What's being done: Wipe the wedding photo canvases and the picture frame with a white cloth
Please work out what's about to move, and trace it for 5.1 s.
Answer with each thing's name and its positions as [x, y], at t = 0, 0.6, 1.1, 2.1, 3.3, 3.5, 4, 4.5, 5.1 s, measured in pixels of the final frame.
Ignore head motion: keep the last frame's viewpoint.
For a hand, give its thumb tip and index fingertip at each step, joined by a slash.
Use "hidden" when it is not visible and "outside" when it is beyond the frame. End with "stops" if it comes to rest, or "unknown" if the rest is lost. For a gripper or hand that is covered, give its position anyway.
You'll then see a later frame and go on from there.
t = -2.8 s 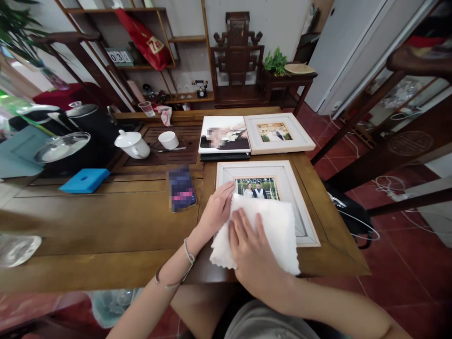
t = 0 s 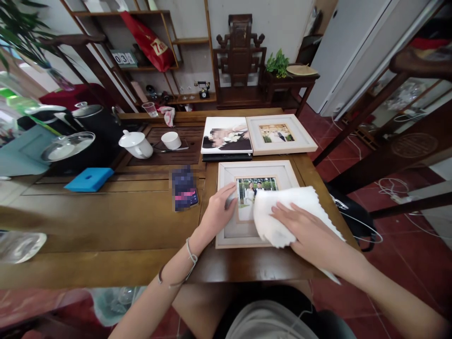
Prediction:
white cloth: [293, 218] [288, 220] [242, 166] [302, 215] [288, 169] [286, 175] [292, 194] [284, 224] [262, 225]
right hand: [295, 237]/[268, 215] [300, 241]/[265, 229] [249, 178]/[228, 168] [304, 231]/[274, 218] [290, 186]/[274, 167] [286, 193]/[269, 174] [297, 214]/[272, 190] [293, 250]/[257, 226] [244, 246]/[232, 220]

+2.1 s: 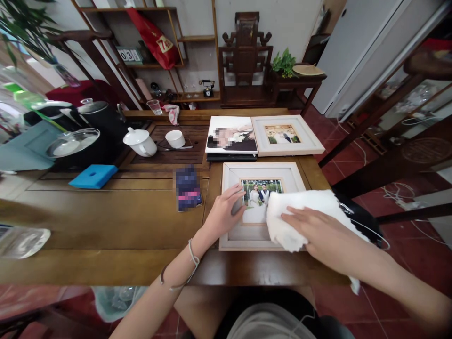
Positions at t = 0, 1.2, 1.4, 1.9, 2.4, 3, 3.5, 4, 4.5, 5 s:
white cloth: [309, 220] [295, 172] [292, 178] [298, 197] [290, 228] [266, 228] [337, 236] [302, 173] [303, 214] [299, 196]
left hand: [244, 206]/[249, 194] [243, 206]/[248, 190] [242, 204]/[247, 188] [241, 199]/[248, 188] [241, 199]/[247, 188] [239, 196]/[245, 186] [242, 202]/[246, 187] stops
right hand: [311, 237]/[279, 221] [296, 189]/[280, 169] [292, 196]/[274, 176] [303, 219]/[278, 192] [299, 256]/[262, 229] [248, 250]/[236, 222] [337, 266]/[292, 237] [298, 190]/[279, 171] [320, 233]/[282, 211] [303, 216]/[274, 197]

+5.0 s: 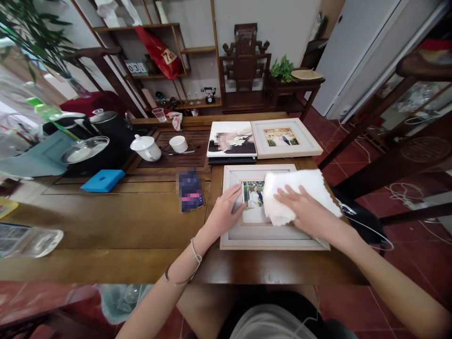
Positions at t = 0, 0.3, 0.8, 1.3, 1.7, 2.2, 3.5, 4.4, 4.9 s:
white cloth: [298, 196] [303, 218] [297, 207] [291, 171] [287, 202] [253, 175] [291, 180] [302, 195] [296, 170]
left hand: [245, 205]/[245, 188] [244, 204]/[245, 189] [243, 203]/[248, 190] [241, 200]/[249, 192] [242, 200]/[249, 192] [242, 200]/[245, 203] [242, 200]/[249, 193] stops
right hand: [302, 215]/[274, 198] [323, 238]/[281, 217] [299, 229]/[271, 210] [285, 185]/[272, 167] [293, 214]/[269, 200] [254, 188]/[235, 177] [298, 196]/[278, 181] [304, 219]/[279, 198] [303, 189]/[281, 170]

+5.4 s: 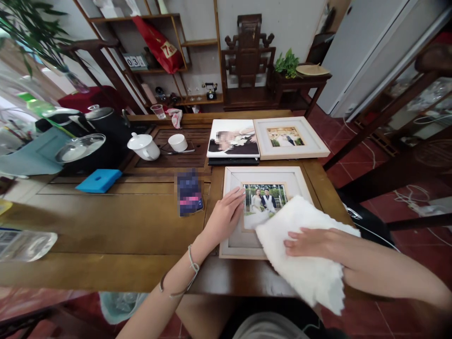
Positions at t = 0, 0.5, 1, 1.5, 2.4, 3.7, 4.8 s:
white cloth: [300, 181] [300, 190] [321, 230] [266, 248] [304, 182] [297, 214] [289, 184]

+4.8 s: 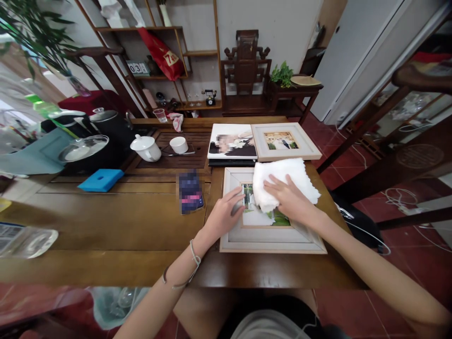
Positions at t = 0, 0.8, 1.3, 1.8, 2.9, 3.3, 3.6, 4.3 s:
white cloth: [284, 184] [255, 176] [249, 177] [299, 175] [298, 211] [299, 179] [294, 194] [294, 176]
right hand: [287, 202]/[262, 190] [256, 189]/[237, 181] [252, 183]/[236, 179] [299, 186]/[276, 178] [306, 233]/[273, 211] [301, 197]/[283, 178] [298, 218]/[273, 196] [292, 194]/[271, 175]

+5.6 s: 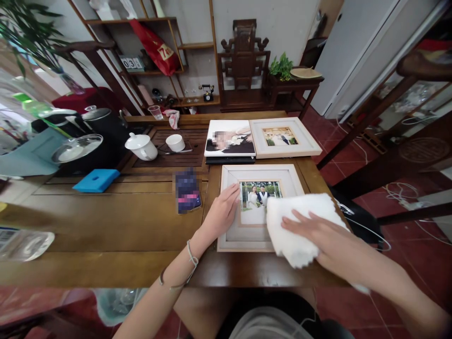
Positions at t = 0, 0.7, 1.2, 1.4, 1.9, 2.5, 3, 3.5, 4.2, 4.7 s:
white cloth: [305, 227] [303, 240] [279, 221] [258, 245] [324, 233] [318, 214] [300, 182] [264, 228] [298, 197] [253, 171]
left hand: [239, 200]/[245, 188] [239, 200]/[244, 187] [237, 197]/[243, 187] [236, 195]/[242, 189] [239, 200]/[244, 188] [238, 200]/[244, 187] [238, 199]/[244, 188] [237, 197]/[242, 185] [243, 203]/[246, 192] [243, 206]/[246, 200]
right hand: [325, 247]/[281, 221] [330, 263]/[278, 239] [276, 240]/[256, 217] [245, 259]/[232, 234] [337, 262]/[293, 232] [319, 235]/[289, 215] [299, 195]/[280, 184] [259, 250]/[236, 229] [290, 220]/[268, 203] [257, 186]/[235, 176]

